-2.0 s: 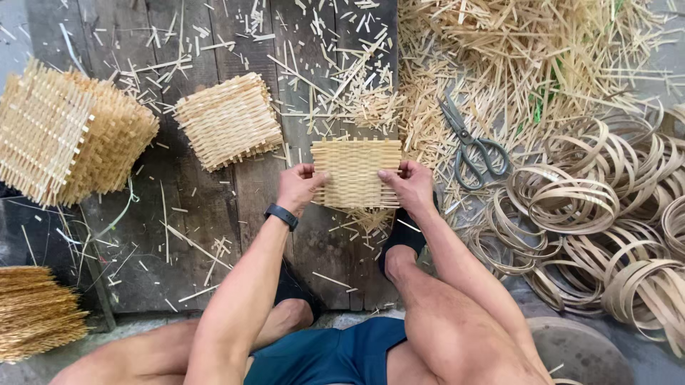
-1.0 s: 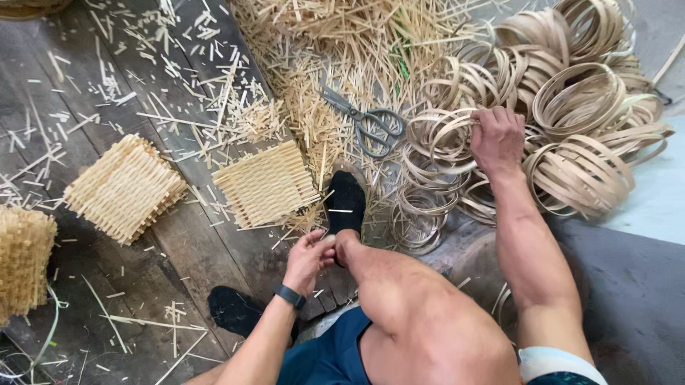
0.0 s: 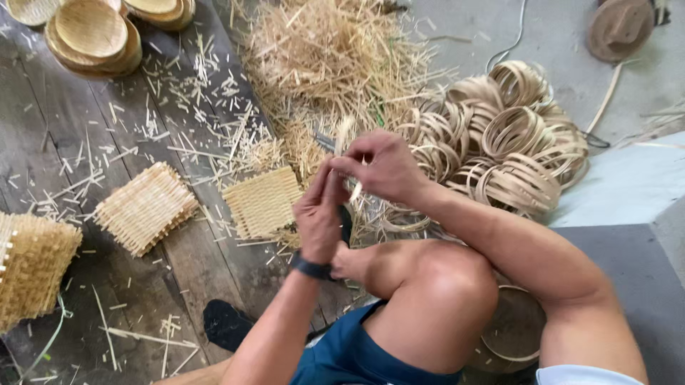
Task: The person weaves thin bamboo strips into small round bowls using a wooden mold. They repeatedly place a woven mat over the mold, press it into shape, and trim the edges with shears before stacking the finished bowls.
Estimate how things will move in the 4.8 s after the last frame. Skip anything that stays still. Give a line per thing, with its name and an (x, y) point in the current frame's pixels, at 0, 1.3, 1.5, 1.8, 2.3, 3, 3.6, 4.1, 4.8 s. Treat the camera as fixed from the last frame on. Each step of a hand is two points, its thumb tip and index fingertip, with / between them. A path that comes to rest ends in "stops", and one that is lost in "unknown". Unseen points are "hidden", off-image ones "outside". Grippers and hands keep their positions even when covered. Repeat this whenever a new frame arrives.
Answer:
woven bamboo mat: (263, 202) (263, 202) (263, 202) (263, 202) (263, 202) (263, 202) (263, 202) (265, 194) (267, 187)
thin bamboo ring: (349, 163) (270, 219) (224, 182) (261, 198) (255, 204) (265, 200) (267, 202) stops
left hand: (336, 178)/(335, 158) (205, 173)/(231, 197) (156, 177)/(180, 181) (217, 176)/(221, 189) (215, 179)/(208, 195) (239, 208)/(236, 207) (242, 210)/(238, 206) (248, 210)/(242, 208) (258, 173)/(259, 174)
right hand: (335, 164)/(347, 164) (244, 181)/(244, 163) (272, 149)/(256, 160) (281, 150)/(276, 171) (265, 159)/(291, 181) (288, 189)/(290, 184) (289, 189)/(291, 186) (295, 191)/(296, 187) (280, 219)/(280, 233)

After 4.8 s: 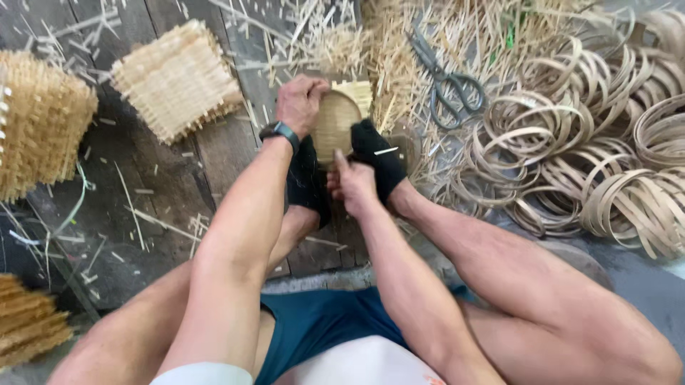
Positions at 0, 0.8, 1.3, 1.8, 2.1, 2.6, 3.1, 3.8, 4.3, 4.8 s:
woven bamboo mat: (336, 123) (340, 128) (337, 116) (320, 127) (326, 101) (339, 114) (348, 113) (342, 119) (337, 119) (343, 119)
thin bamboo ring: (333, 126) (338, 132) (332, 117) (316, 129) (321, 108) (336, 119) (344, 120) (338, 126) (333, 127) (340, 126)
round wooden mold with handle: hidden hidden hidden (316, 132) (323, 112) (336, 121) (345, 122) (340, 126) (335, 128) (343, 129)
metal shears: (444, 81) (444, 81) (444, 81) (427, 91) (428, 98) (393, 119) (394, 113) (404, 114) (395, 119) (400, 116)
left hand: (326, 87)/(326, 86) (328, 94)/(327, 96) (325, 102)/(324, 86) (323, 157)/(296, 125) (335, 146)/(312, 97) (355, 138)/(310, 109) (359, 142)/(323, 104) (334, 148)/(341, 103) (356, 142)/(316, 111) (355, 147)/(327, 107)
right hand: (335, 154)/(332, 170) (360, 115)/(361, 116) (451, 77)/(462, 81) (433, 128)/(447, 105) (433, 131)/(443, 115) (398, 136)/(418, 115) (411, 128)/(422, 114) (416, 124)/(433, 117) (402, 129)/(422, 118) (417, 123)/(426, 123)

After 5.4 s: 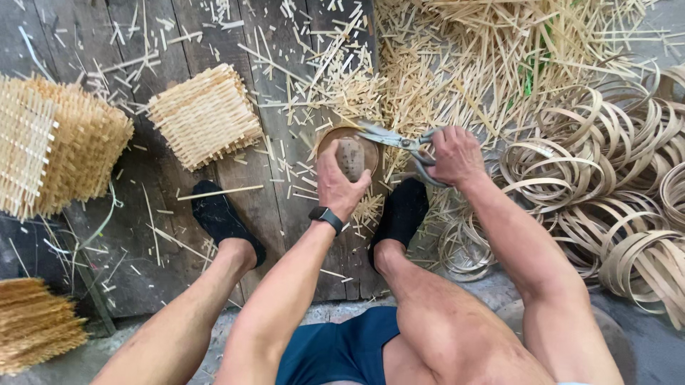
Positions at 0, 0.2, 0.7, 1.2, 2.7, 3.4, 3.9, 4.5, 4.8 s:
woven bamboo mat: (347, 153) (350, 153) (346, 157) (349, 154) hidden hidden (358, 166) (337, 164) (287, 98)
thin bamboo ring: (347, 154) (350, 154) (346, 157) (349, 154) (356, 166) (351, 166) (358, 166) (343, 166) (287, 98)
round wooden mold with handle: (349, 156) (352, 156) (348, 158) (350, 156) (355, 162) (350, 166) (367, 182) (357, 183) (376, 171)
metal shears: (411, 145) (402, 143) (408, 146) (411, 141) (454, 125) stops
left hand: (367, 174)/(336, 139) (364, 174)/(342, 135) (356, 178)/(356, 143) (360, 178)/(368, 153) (328, 153)/(335, 153) (336, 179)/(339, 176) (356, 165)/(349, 159) (328, 146)/(335, 142) (245, 79)/(257, 85)
right hand: (425, 153)/(442, 144) (422, 152)/(434, 142) (422, 150)/(435, 145) (428, 149)/(444, 148) (379, 162)/(377, 168) (369, 178)/(369, 181) (358, 180)/(375, 161) (356, 183)/(362, 172) (390, 175)/(384, 161)

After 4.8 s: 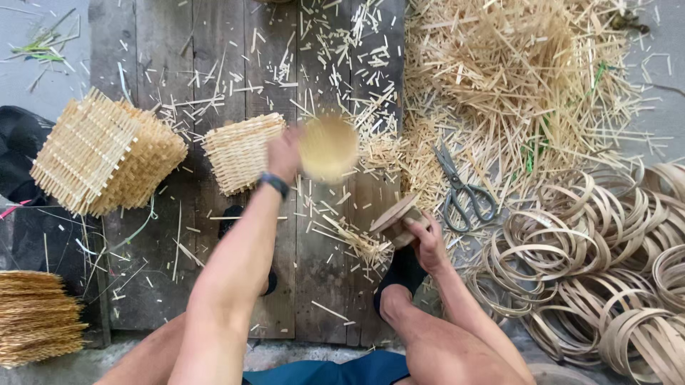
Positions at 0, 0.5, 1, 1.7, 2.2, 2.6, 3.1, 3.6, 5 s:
round wooden mold with handle: (398, 218) (371, 217) (367, 199) hidden hidden hidden hidden hidden hidden
woven bamboo mat: (244, 152) (244, 152) (259, 149) (373, 204) (370, 202) (372, 200) (374, 199) (384, 196) (384, 196)
left hand: (296, 128)/(305, 135) (360, 202)/(362, 208) (263, 163)/(259, 147) (366, 237)/(371, 223) (342, 204)/(337, 201) (354, 218)/(345, 213) (365, 232)/(361, 227) (391, 257)/(389, 253) (346, 192)/(355, 244)
right hand: (412, 223)/(406, 211) (406, 211)/(382, 208) (387, 209)/(380, 207) (394, 211)/(395, 202) (392, 206)/(397, 199) (394, 204)/(400, 196) (399, 202)/(409, 194) (593, 266)/(595, 260) (364, 243)/(376, 233)

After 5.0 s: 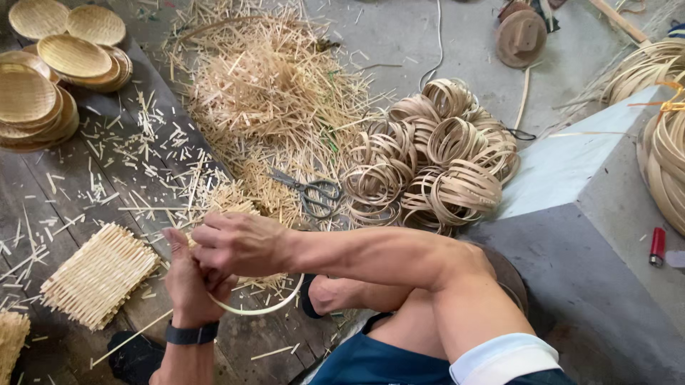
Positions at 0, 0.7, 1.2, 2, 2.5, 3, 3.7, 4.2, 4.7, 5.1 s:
thin bamboo ring: (253, 274) (221, 243) (226, 249) (218, 245) (236, 246) (238, 247) (240, 248) (244, 246) (244, 246) (238, 244)
left hand: (165, 234)/(199, 267) (151, 232)/(167, 237) (181, 232)/(183, 251) (173, 243)/(184, 251) (209, 260)/(205, 259) (212, 261)/(206, 259) (214, 260)/(208, 261) (228, 224)/(227, 222) (224, 226)/(225, 225) (222, 226)/(223, 225)
right hand: (205, 261)/(210, 248) (243, 189)/(236, 209) (235, 202)/(262, 216) (241, 219)/(242, 224) (258, 230)/(258, 225) (258, 229)/(258, 224) (262, 234)/(265, 230) (255, 269)/(264, 280) (254, 256)/(257, 260) (233, 222)/(228, 220)

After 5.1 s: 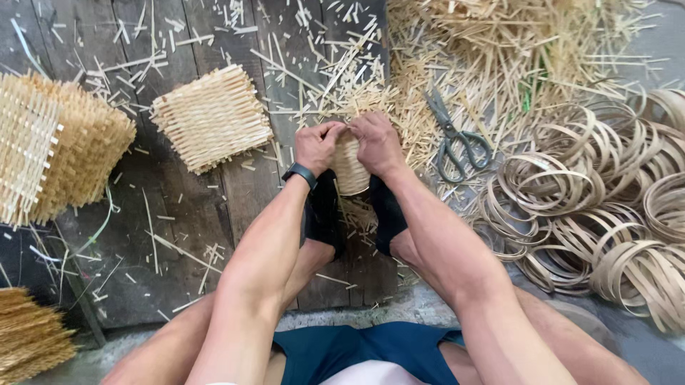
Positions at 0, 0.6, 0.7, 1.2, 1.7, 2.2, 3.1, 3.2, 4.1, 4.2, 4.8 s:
round wooden mold with handle: hidden hidden hidden hidden hidden (363, 165) (375, 164) (375, 162) (376, 169) stops
metal shears: (453, 137) (453, 137) (453, 137) (453, 137) (453, 137) (451, 144) (434, 185) (438, 178) (431, 165) (423, 160) (433, 160)
woven bamboo mat: (349, 160) (354, 161) (354, 162) (349, 169) (382, 148) (380, 166) (388, 164) (390, 162) (392, 168) stops
thin bamboo ring: (349, 159) (352, 162) (351, 162) (346, 167) (370, 137) (359, 165) (372, 163) (373, 161) (374, 168) stops
left hand: (341, 129)/(342, 127) (344, 129)/(340, 131) (342, 125)/(342, 126) (321, 148)/(317, 151) (354, 156)/(358, 155) (377, 178)/(350, 142) (380, 181)/(364, 144) (384, 182)/(367, 145) (390, 186)/(374, 149) (390, 187)/(382, 152) (369, 193)/(391, 165)
right hand: (356, 132)/(352, 127) (375, 138)/(379, 150) (373, 130)/(377, 138) (327, 137)/(342, 138) (516, 158)/(522, 156) (452, 176)/(466, 161) (421, 199)/(429, 197) (432, 194)/(453, 189) (434, 175)/(456, 166) (433, 177)/(453, 163) (448, 167)/(458, 165)

